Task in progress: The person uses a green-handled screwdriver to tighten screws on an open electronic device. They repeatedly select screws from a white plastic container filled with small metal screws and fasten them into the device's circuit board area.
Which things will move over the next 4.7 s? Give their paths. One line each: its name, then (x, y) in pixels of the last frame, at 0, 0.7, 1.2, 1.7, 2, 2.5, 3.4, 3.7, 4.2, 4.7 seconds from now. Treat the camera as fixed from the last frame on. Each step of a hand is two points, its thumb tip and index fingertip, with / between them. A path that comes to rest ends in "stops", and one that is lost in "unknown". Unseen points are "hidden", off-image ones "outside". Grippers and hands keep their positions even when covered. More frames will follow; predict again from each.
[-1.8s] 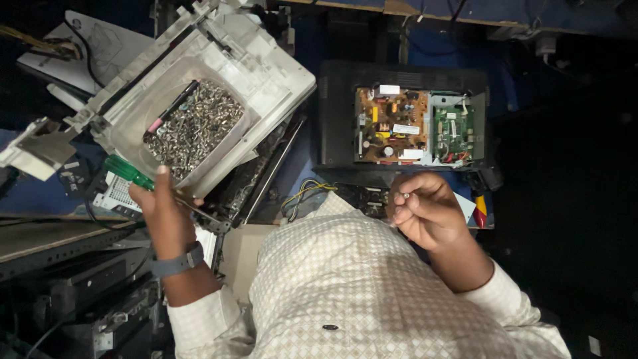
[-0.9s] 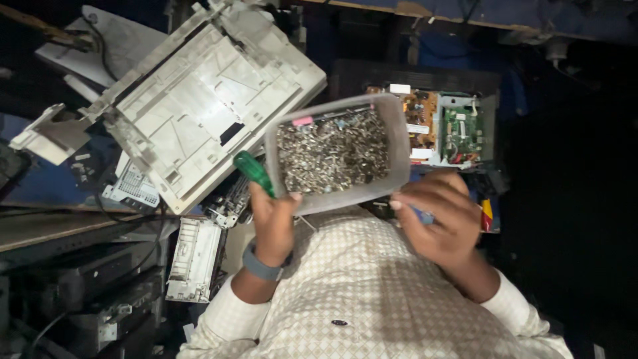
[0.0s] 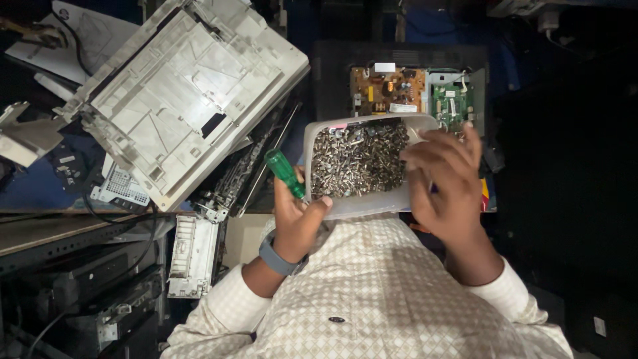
white plastic container of screws: (367, 165) (362, 170) (281, 123) (157, 103) (162, 98) (177, 92) stops
green-handled screwdriver: (298, 191) (293, 191) (215, 174) (125, 162) (130, 165) (107, 192) (361, 191) (409, 199) (450, 193) (442, 183)
left hand: (324, 201)/(305, 169) (322, 203)/(300, 172) (239, 174)/(218, 148) (145, 152)/(131, 146) (137, 150)/(123, 146) (111, 184)/(107, 178) (353, 196)/(361, 182) (395, 207)/(408, 191) (423, 204)/(427, 193) (417, 193)/(420, 183)
right hand: (414, 166)/(406, 157) (374, 179)/(373, 170) (401, 189)/(398, 176) (383, 210)/(382, 197) (381, 211)/(380, 199) (380, 211)/(379, 200) (394, 219)/(392, 204) (415, 213)/(415, 189) (465, 192)/(465, 183) (451, 192)/(455, 175)

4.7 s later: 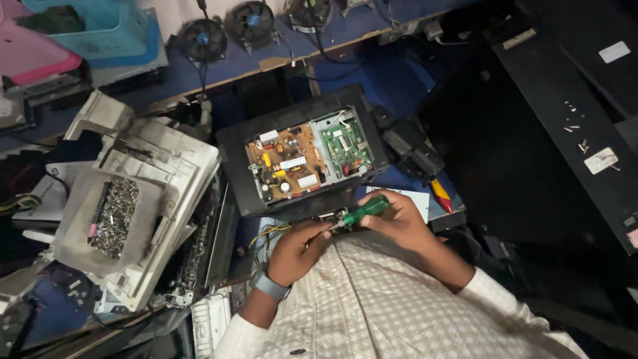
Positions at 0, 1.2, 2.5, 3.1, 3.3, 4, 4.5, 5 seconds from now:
green-handled screwdriver: (351, 217) (336, 222) (334, 230) (330, 227) (330, 226) (303, 224) (239, 177) (243, 170)
left hand: (328, 235)/(331, 225) (333, 236)/(331, 223) (333, 240)/(334, 225) (334, 238)/(331, 224) (332, 237)/(330, 224) (301, 226)/(305, 217) (242, 184)/(250, 174) (242, 177)/(253, 171)
right hand: (364, 221)/(362, 205) (344, 232)/(340, 214) (349, 240)/(338, 221) (346, 235)/(338, 217) (344, 233)/(337, 215) (364, 177)/(360, 173) (350, 132)/(350, 124) (350, 129)/(348, 123)

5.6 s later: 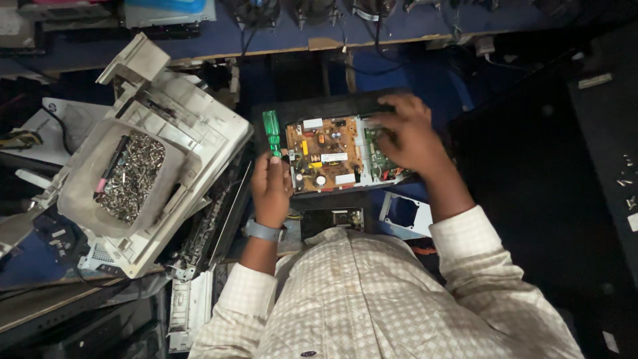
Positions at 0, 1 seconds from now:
right hand: (384, 140)/(374, 123) (380, 126)/(377, 108)

